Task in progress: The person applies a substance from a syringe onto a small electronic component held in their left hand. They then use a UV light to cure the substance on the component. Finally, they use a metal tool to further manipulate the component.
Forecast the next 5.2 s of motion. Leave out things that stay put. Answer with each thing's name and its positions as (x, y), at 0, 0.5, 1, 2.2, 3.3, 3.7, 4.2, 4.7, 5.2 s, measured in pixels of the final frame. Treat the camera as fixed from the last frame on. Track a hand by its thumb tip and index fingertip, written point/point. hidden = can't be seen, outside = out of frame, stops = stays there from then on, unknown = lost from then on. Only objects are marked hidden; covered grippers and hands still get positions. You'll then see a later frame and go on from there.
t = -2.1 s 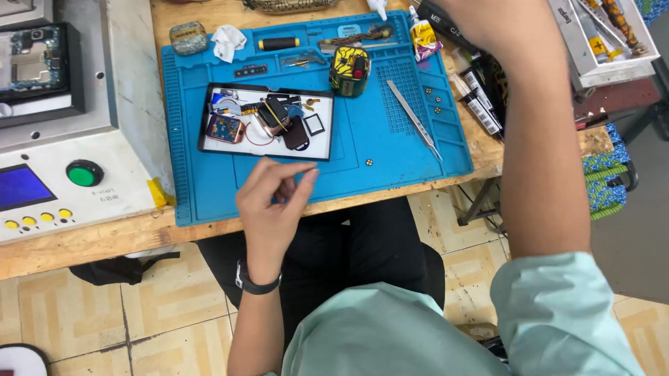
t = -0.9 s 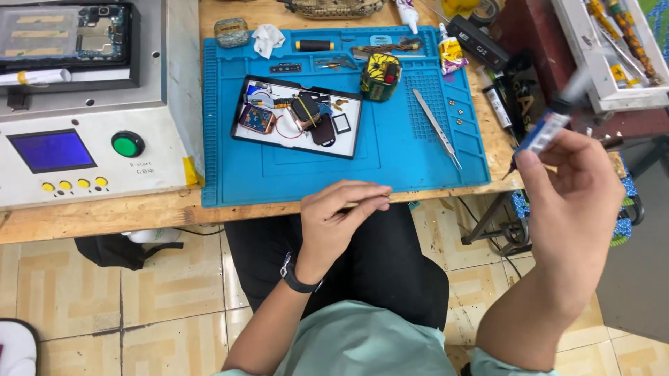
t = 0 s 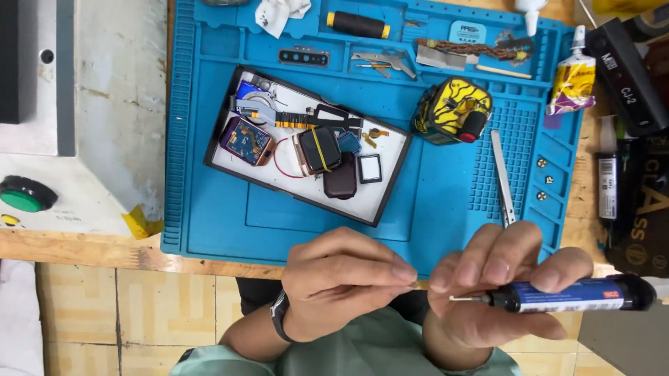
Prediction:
blue-labelled syringe with needle: (570, 296) (534, 286) (525, 288) (519, 288) (514, 292) stops
left hand: (407, 288)/(404, 275) (395, 297)/(387, 283) (396, 299)/(391, 276) (395, 293)/(392, 279) (398, 293)/(389, 274) stops
right hand: (555, 327)/(534, 277) (523, 311)/(505, 270) (508, 314)/(497, 272) (498, 319)/(489, 273) (491, 314)/(485, 274) (493, 316)/(486, 274) (491, 310)/(484, 276) stops

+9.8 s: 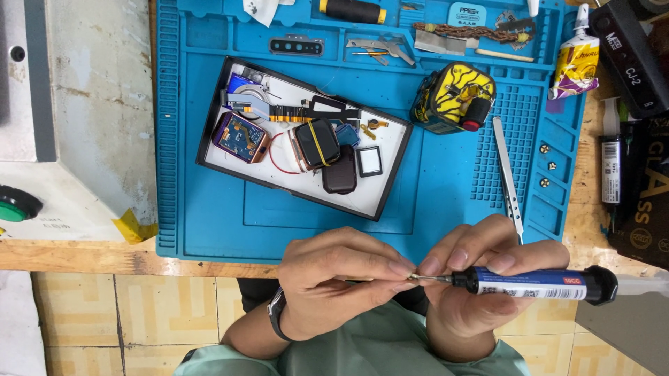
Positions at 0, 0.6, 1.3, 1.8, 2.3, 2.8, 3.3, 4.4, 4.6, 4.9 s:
left hand: (406, 286)/(400, 270) (408, 284)/(400, 272) (404, 283)/(400, 272) (405, 282)/(398, 272) (406, 281)/(398, 271) (404, 281)/(400, 271) (401, 280)/(384, 261) (401, 281)/(383, 266) (399, 281)/(383, 269) (396, 292)/(382, 277)
right hand: (514, 298)/(499, 265) (517, 299)/(500, 264) (514, 300)/(499, 266) (514, 298)/(500, 265) (515, 297)/(500, 267) (514, 300)/(499, 266) (511, 299)/(498, 267) (517, 307)/(504, 265) (513, 305)/(504, 268) (505, 309)/(501, 272)

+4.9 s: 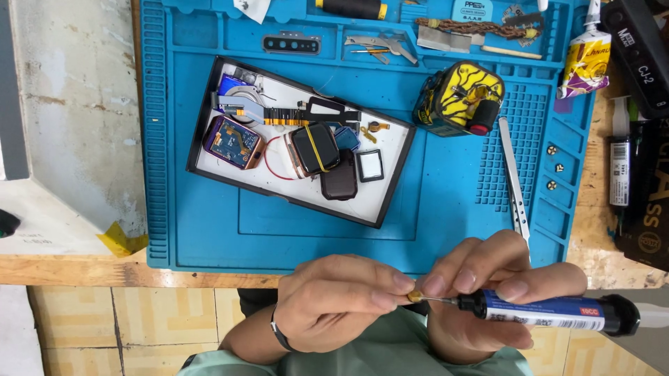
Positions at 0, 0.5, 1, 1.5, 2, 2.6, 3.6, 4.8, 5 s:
blue-labelled syringe with needle: (547, 311) (537, 318) (537, 320) (537, 322) (537, 325) (537, 325) (539, 324) (583, 326) (586, 340)
tiny round gold component: (415, 296) (410, 295) (410, 293) (409, 294) (409, 294) (409, 294) (411, 292) (390, 281) (400, 304)
left hand: (401, 311)/(387, 297) (391, 319)/(378, 304) (391, 320)/(379, 305) (397, 318)/(377, 304) (403, 318)/(374, 303) (402, 316)/(374, 303) (405, 314)/(378, 300) (389, 287)/(376, 272) (399, 308)/(392, 291)
right hand: (520, 334)/(513, 289) (509, 338)/(507, 295) (511, 341)/(507, 294) (507, 341)/(507, 296) (502, 346)/(505, 300) (504, 344)/(506, 297) (505, 345)/(507, 298) (565, 350)/(533, 298) (564, 367)/(538, 311)

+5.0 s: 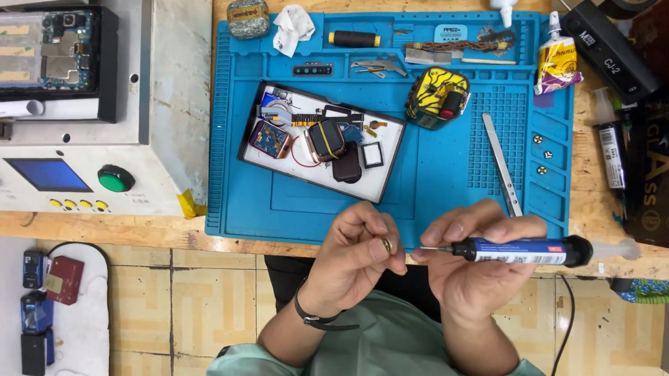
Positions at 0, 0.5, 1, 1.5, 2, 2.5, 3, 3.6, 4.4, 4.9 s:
blue-labelled syringe with needle: (523, 251) (495, 243) (495, 254) (492, 253) (492, 255) (491, 255) (493, 254) stops
right hand: (500, 267)/(491, 238) (471, 263)/(472, 235) (469, 278)/(471, 244) (467, 277)/(470, 243) (470, 278)/(470, 244) (467, 277)/(471, 246) (468, 277)/(472, 243) (469, 276)/(470, 242) stops

